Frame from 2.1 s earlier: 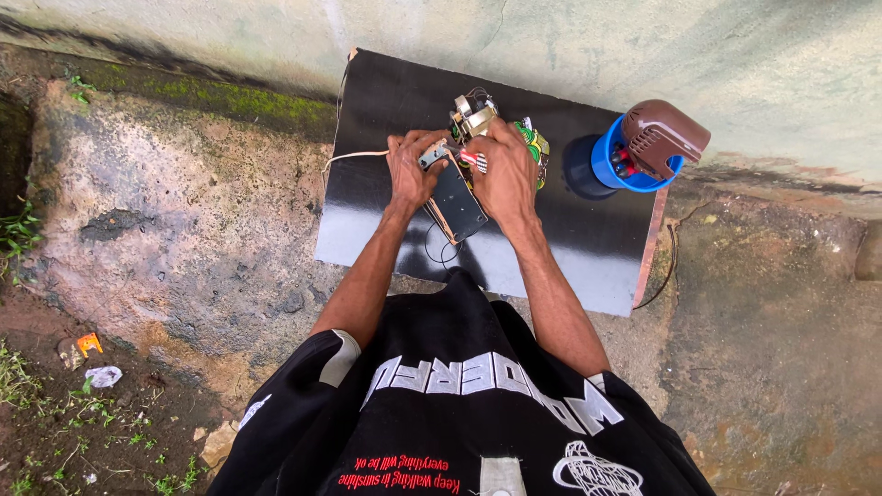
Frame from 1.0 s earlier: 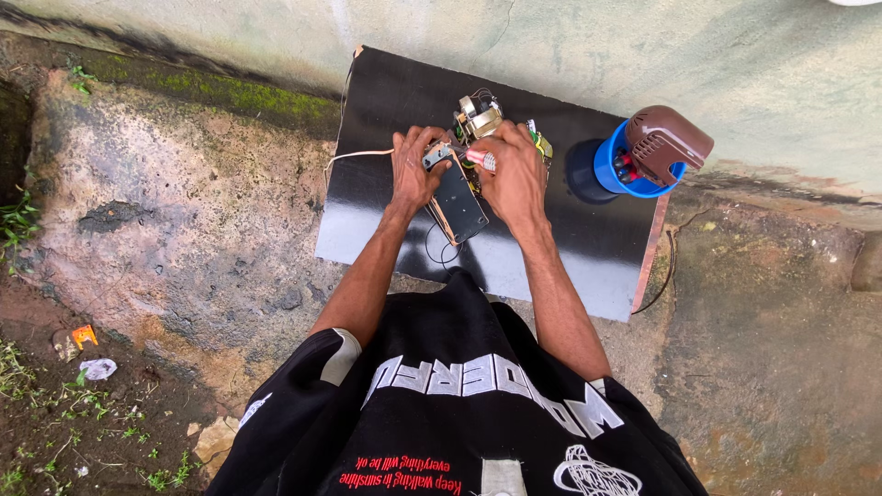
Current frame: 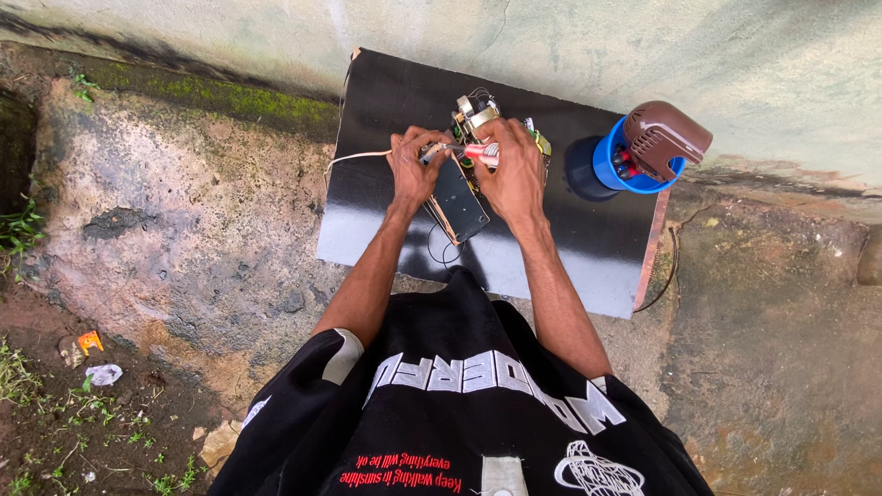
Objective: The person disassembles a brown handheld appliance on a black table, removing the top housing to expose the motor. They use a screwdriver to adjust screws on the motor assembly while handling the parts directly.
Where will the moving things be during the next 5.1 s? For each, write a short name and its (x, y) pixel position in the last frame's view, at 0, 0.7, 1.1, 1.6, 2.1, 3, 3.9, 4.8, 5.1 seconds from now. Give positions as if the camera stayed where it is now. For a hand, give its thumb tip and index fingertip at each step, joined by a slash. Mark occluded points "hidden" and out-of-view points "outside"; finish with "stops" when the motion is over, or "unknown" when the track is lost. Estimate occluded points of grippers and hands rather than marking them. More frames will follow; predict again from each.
red and white screwdriver: (475, 150) (478, 151) (507, 148) (513, 154) (516, 156) (500, 156) (530, 162) (463, 184) (468, 182)
appliance base with exposed motor: (455, 190) (455, 192) (454, 188) (449, 191) (442, 193) (443, 192) (436, 198) (433, 190) (434, 190)
left hand: (451, 153)/(449, 141) (451, 150)/(443, 142) (452, 147)/(436, 144) (446, 136)/(423, 148) (433, 125)/(411, 152) (434, 150)/(423, 144) (432, 131)/(427, 136) (385, 192)/(394, 188) (399, 203)/(398, 194)
right hand: (475, 155)/(482, 135) (481, 161)/(485, 138) (502, 152)/(517, 133) (506, 158)/(523, 142) (514, 155)/(531, 156) (499, 155)/(510, 154) (535, 162)/(544, 167) (433, 193)/(449, 173) (440, 194)/(451, 177)

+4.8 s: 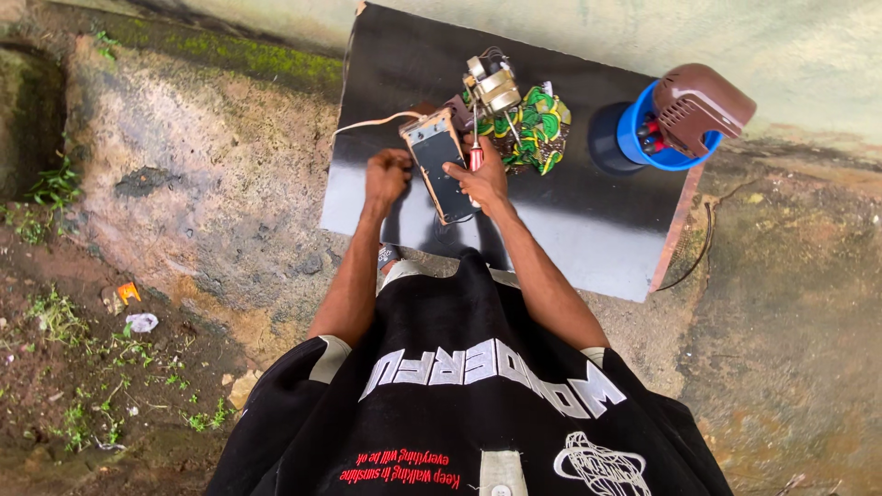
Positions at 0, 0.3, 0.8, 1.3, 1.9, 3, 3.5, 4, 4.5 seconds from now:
red and white screwdriver: (475, 157) (481, 155) (520, 148) (538, 154) (515, 149) (579, 167) (629, 172) (631, 168) (491, 145)
appliance base with exposed motor: (442, 164) (444, 164) (481, 156) (499, 158) (479, 151) (433, 136) (433, 136) (433, 136) (446, 160)
left hand: (395, 163)/(404, 159) (410, 175)/(409, 165) (441, 175)/(431, 158) (455, 157)/(444, 152) (428, 145)/(427, 143) (567, 126)/(575, 123) (559, 135)/(563, 134) (510, 135)/(516, 133) (416, 125)/(397, 111)
right hand: (443, 167)/(461, 144) (451, 168)/(463, 149) (492, 157)/(500, 133) (513, 159)/(521, 137) (487, 153)/(496, 136) (584, 146)/(583, 131) (659, 153)/(658, 145) (668, 150)/(669, 138) (489, 153)/(492, 123)

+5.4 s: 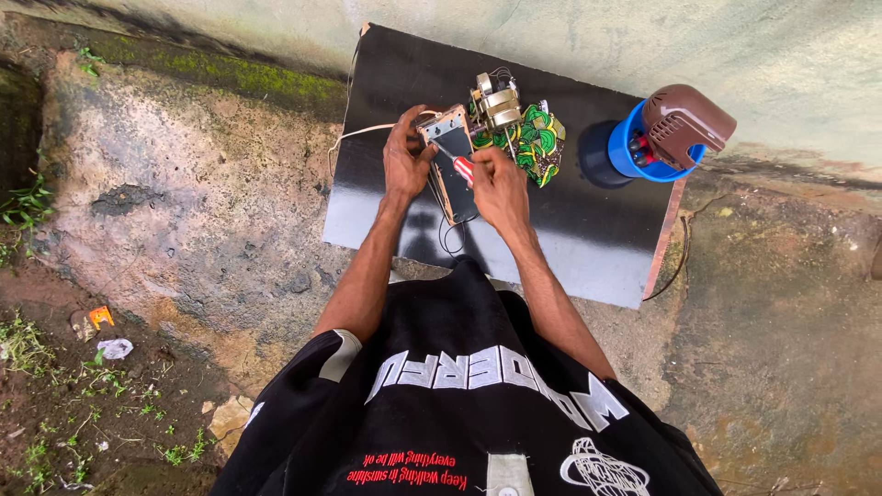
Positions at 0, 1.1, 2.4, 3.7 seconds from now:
left hand: (435, 150)/(422, 105) (442, 157)/(446, 114) stops
right hand: (473, 166)/(474, 158) (455, 144)/(483, 130) (461, 145)/(481, 148) (463, 155)/(472, 149)

